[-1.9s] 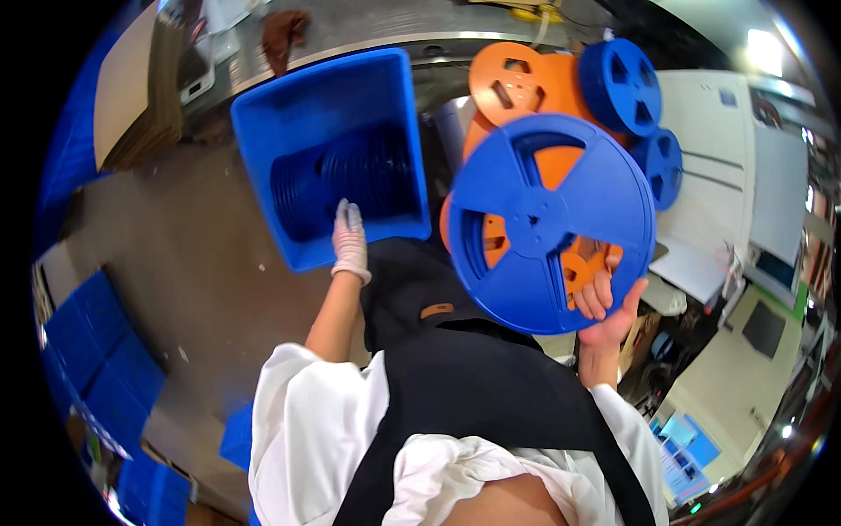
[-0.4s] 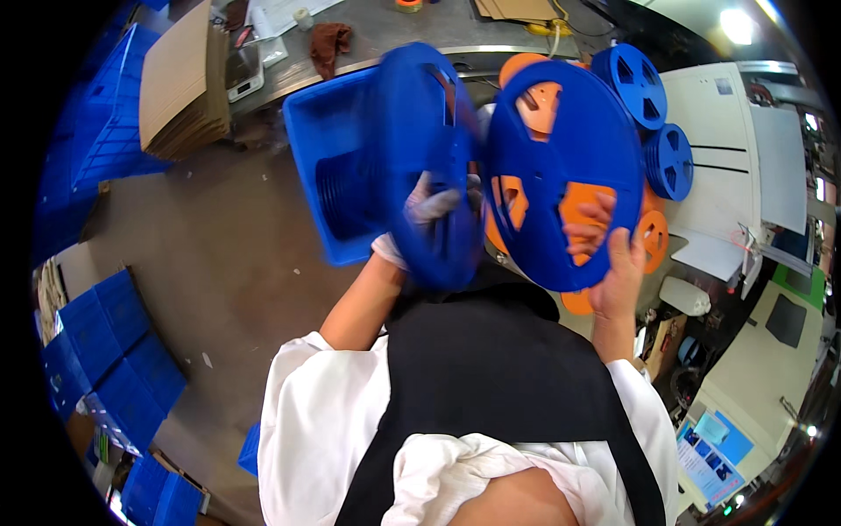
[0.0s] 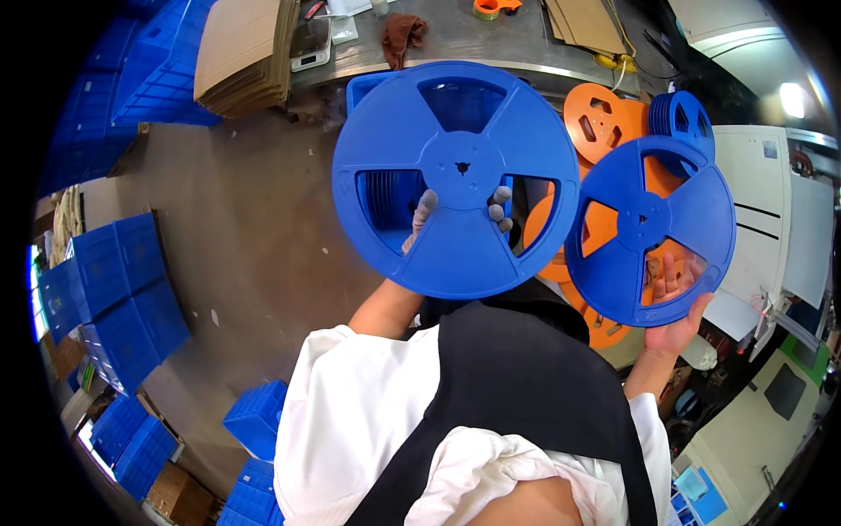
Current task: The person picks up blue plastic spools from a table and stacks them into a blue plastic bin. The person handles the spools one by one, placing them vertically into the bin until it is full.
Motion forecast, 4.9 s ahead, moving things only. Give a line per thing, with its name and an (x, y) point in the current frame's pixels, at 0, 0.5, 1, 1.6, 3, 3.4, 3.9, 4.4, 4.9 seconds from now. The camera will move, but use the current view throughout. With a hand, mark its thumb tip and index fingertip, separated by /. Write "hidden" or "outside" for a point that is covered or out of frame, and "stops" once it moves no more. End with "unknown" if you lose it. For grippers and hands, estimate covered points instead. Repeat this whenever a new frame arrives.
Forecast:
blue plastic spool: (457, 176) (383, 158) (413, 169) (534, 214) (504, 190) (434, 177) (451, 186) (368, 250) (389, 260)
blue plastic spool: (648, 227) (640, 206) (622, 196) (545, 199) (519, 174) (512, 142) (451, 172) (379, 246) (403, 256)
left hand: (431, 196)/(497, 177) (359, 191)/(411, 153) (419, 180)/(455, 170) (524, 246)/(567, 233) (480, 181)/(520, 186) (486, 195)/(506, 184) (427, 189)/(481, 179) (391, 261)/(400, 257) (413, 267)/(415, 264)
right hand: (712, 294)/(695, 260) (709, 299)/(699, 276) (706, 285)/(690, 256) (605, 217)/(670, 174) (630, 216)/(621, 209) (516, 256)/(518, 220) (499, 243)/(482, 213) (475, 196)/(471, 185) (424, 177)/(415, 166)

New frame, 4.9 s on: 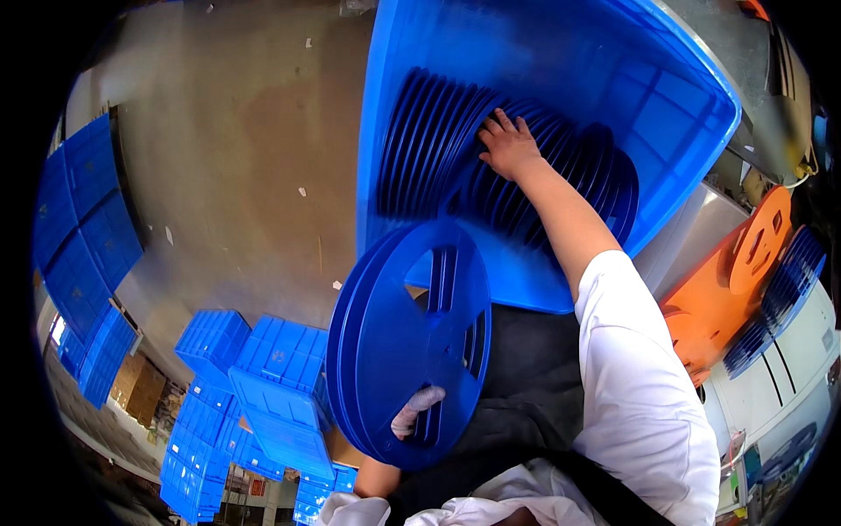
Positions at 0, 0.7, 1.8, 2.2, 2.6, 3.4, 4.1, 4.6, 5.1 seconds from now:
blue plastic spool: (397, 345) (528, 208) hidden hidden hidden hidden hidden hidden hidden
blue plastic spool: (423, 342) (564, 213) hidden hidden hidden hidden hidden hidden hidden
blue plastic spool: hidden hidden hidden (817, 307) (806, 294) (810, 351) outside hidden hidden
blue plastic spool: (796, 274) (796, 274) (796, 274) (796, 274) (789, 272) (794, 307) (666, 466) (678, 478) (707, 471)
left hand: (439, 388)/(439, 355) (529, 238)/(515, 189) (486, 173)/(448, 147) (456, 195)/(426, 174) (443, 321)/(427, 296) (450, 335)/(436, 308) outside outside outside
right hand: (486, 154)/(478, 128) (539, 243)/(531, 216) (551, 268)/(578, 229) (758, 293)/(782, 290) (786, 238)/(783, 247) (785, 334)/(785, 326) outside outside (730, 521)/(724, 510)

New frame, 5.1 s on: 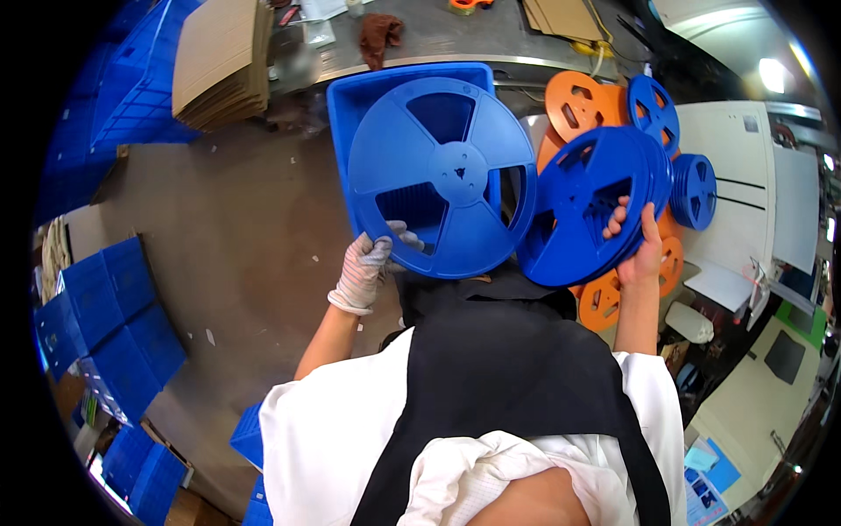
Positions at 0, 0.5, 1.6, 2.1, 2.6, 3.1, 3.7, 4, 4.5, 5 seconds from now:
blue plastic spool: (445, 176) (374, 181) hidden hidden hidden hidden hidden hidden hidden hidden
blue plastic spool: (587, 205) (564, 208) (566, 195) (479, 149) (387, 173) (366, 184) hidden hidden hidden hidden
blue plastic spool: hidden hidden hidden (594, 201) (574, 213) (567, 215) (567, 189) (560, 193) (472, 143) (409, 170)
blue plastic spool: hidden hidden hidden hidden hidden hidden hidden hidden (591, 195) (572, 199)
blue plastic spool: (601, 209) (579, 212) (570, 204) (608, 206) (585, 217) (578, 218) (571, 199) (565, 202) (601, 201) (580, 206)
left hand: (389, 238)/(403, 225) (361, 225)/(363, 215) (467, 235)/(488, 223) (428, 241)/(439, 227) (378, 236)/(376, 225) (367, 222)/(360, 208) (460, 230)/(489, 220) (464, 239)/(483, 230) (417, 228)/(425, 211) (386, 237)/(385, 221)
right hand: (652, 203)/(624, 199) (630, 209)/(607, 200) (686, 243)/(659, 239) (671, 215)/(631, 203) (651, 218)/(617, 210) (642, 218)/(609, 216) (679, 235)/(657, 233) (677, 225)/(652, 222) (669, 209)/(626, 188) (653, 208)/(616, 193)

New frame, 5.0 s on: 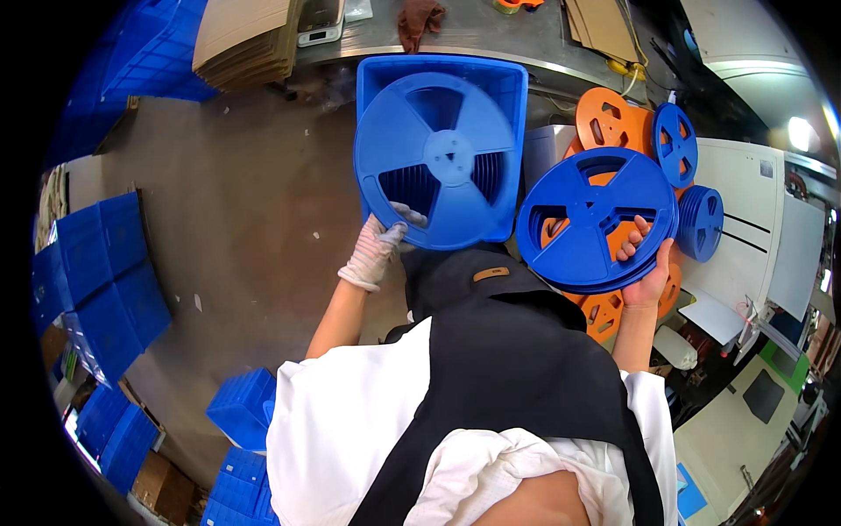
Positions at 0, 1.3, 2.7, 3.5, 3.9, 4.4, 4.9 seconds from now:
blue plastic spool: (595, 216) (593, 203) (404, 196) (433, 163) (495, 169) stops
blue plastic spool: (602, 224) (599, 213) (583, 245) stops
left hand: (405, 226)/(406, 209) (458, 226)/(477, 195) (391, 246)/(388, 239) (427, 201)/(430, 196) (497, 193)/(487, 175) (390, 179)/(372, 164) (397, 194)/(372, 178)
right hand: (671, 238)/(638, 218) (692, 273)/(671, 263) (543, 246)/(568, 248) (469, 193)/(479, 192) (441, 232)/(448, 217) (476, 175)/(495, 157) (476, 197)/(496, 177)

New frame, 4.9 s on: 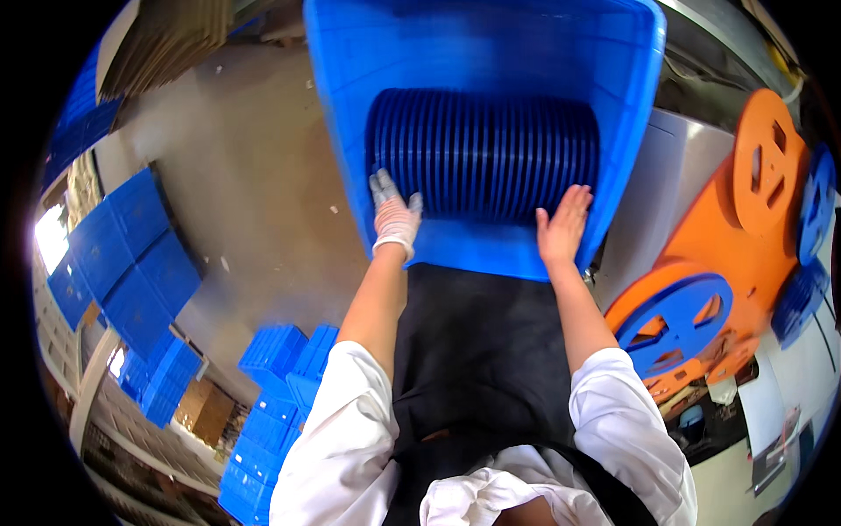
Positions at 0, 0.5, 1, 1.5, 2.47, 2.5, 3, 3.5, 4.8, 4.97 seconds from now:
blue plastic spool: (674, 325) (674, 325) (669, 332) (667, 369) (632, 368) (630, 366) (313, 505) (306, 350) (361, 264) (340, 281)
blue plastic spool: hidden hidden hidden hidden hidden hidden hidden hidden (529, 192) (579, 224)
left hand: (417, 195)/(378, 169) (429, 282)/(404, 256) (419, 273)/(401, 244) (378, 274)/(364, 237) (472, 441)/(496, 423) (484, 457)/(538, 456) outside/(433, 502) (301, 389)/(359, 323) (398, 299)/(407, 268) (372, 312)/(382, 280)
right hand: (540, 208)/(578, 184) (592, 357)/(637, 345) (609, 345)/(636, 332) (721, 478)/(713, 471) (719, 465)/(709, 462) (723, 463)/(711, 461) (762, 405)/(754, 360) (572, 233)/(568, 217) (552, 234)/(563, 221) (641, 297)/(651, 286)

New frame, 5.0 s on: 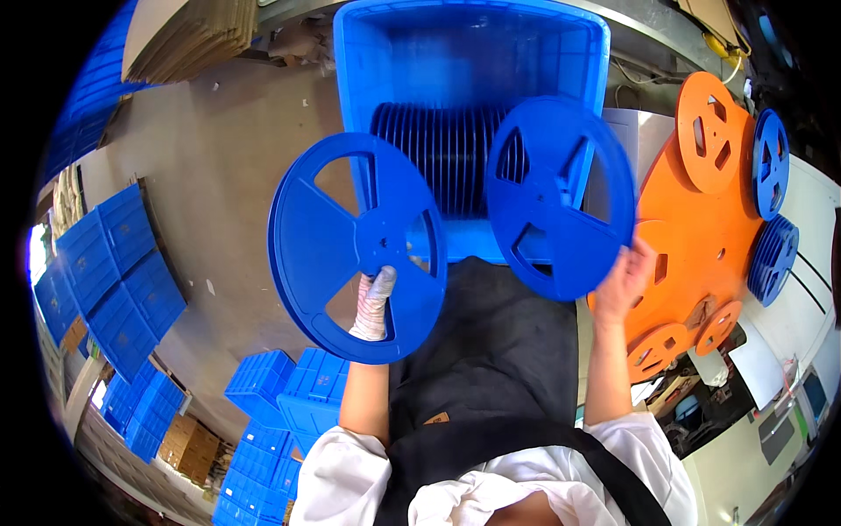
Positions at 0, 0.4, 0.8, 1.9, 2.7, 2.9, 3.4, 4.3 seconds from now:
blue plastic spool: (360, 246) (336, 279) (357, 281) (388, 148) (376, 154) stops
blue plastic spool: (560, 197) (474, 148) (393, 148) (580, 218) (599, 110) (586, 118) (554, 86) (554, 86)
left hand: (392, 268)/(397, 246) (366, 297)/(366, 284) (389, 301)/(374, 283) (398, 158)/(384, 142) (409, 236)/(389, 213) (408, 174)/(388, 151) (487, 179)/(489, 149) (428, 174)/(404, 151)
right hand: (620, 245)/(627, 235) (558, 172)/(567, 157) (412, 146)/(423, 121) (670, 247)/(649, 221) (628, 145)/(627, 129) (608, 147)/(617, 131) (516, 160)/(534, 135) (510, 183)/(518, 152)

